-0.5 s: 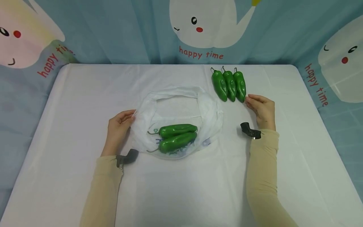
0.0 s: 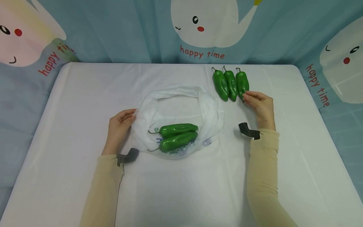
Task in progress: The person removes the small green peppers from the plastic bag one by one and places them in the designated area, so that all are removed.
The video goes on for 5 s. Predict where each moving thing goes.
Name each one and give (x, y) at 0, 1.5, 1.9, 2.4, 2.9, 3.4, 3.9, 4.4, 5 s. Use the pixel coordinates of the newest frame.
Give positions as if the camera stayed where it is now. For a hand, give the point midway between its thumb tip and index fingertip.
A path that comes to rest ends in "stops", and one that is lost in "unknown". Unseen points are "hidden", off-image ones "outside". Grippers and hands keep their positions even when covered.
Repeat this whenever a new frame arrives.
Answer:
right hand: (242, 93) (242, 92) (243, 91) (244, 91) (249, 91) (243, 88) (221, 91) (203, 100) (189, 114)

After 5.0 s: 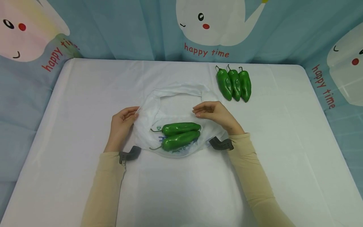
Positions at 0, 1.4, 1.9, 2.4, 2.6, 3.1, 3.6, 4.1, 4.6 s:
green pepper: (181, 128) (180, 129) (182, 126) (185, 117) (187, 114) (189, 109) (192, 105) (195, 103) (201, 98)
right hand: (192, 113) (186, 128) (188, 125) (192, 119) (194, 115) (197, 112) (200, 109) (203, 107) (208, 103)

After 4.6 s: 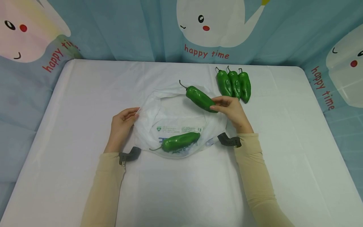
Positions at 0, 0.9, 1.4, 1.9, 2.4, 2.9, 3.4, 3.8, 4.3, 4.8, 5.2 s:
green pepper: (201, 99) (214, 90) (221, 85) (230, 83) (241, 82) (252, 83) (258, 88) (259, 91) (256, 93) (256, 92) (255, 89)
right hand: (208, 103) (220, 97) (226, 93) (234, 91) (243, 89) (253, 91) (258, 94) (260, 96) (258, 98) (259, 102) (256, 99)

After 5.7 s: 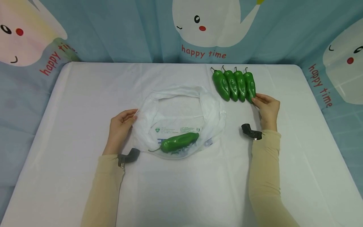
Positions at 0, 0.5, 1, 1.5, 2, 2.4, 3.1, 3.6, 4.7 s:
right hand: (252, 96) (250, 95) (251, 94) (253, 94) (253, 92) (242, 92) (224, 97) (210, 104) (195, 118)

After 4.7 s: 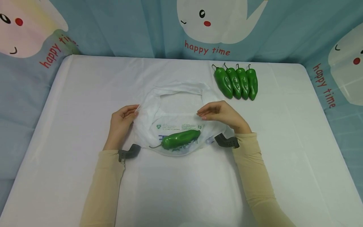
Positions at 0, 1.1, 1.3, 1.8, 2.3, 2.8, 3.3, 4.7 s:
green pepper: (181, 139) (180, 139) (180, 139) (181, 138) (184, 134) (187, 121) (193, 109) (207, 91)
right hand: (198, 116) (188, 133) (188, 134) (188, 133) (193, 129) (198, 121) (203, 112) (216, 98)

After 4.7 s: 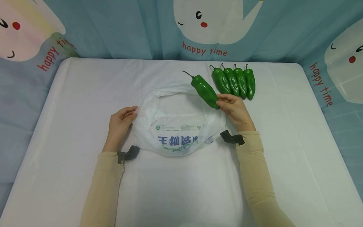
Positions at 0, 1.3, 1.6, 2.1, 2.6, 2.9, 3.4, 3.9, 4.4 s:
green pepper: (205, 91) (226, 83) (233, 81) (243, 80) (253, 80) (256, 82) (263, 87) (262, 87) (259, 84)
right hand: (214, 99) (233, 92) (238, 91) (247, 90) (255, 91) (257, 91) (263, 94) (264, 94) (262, 89)

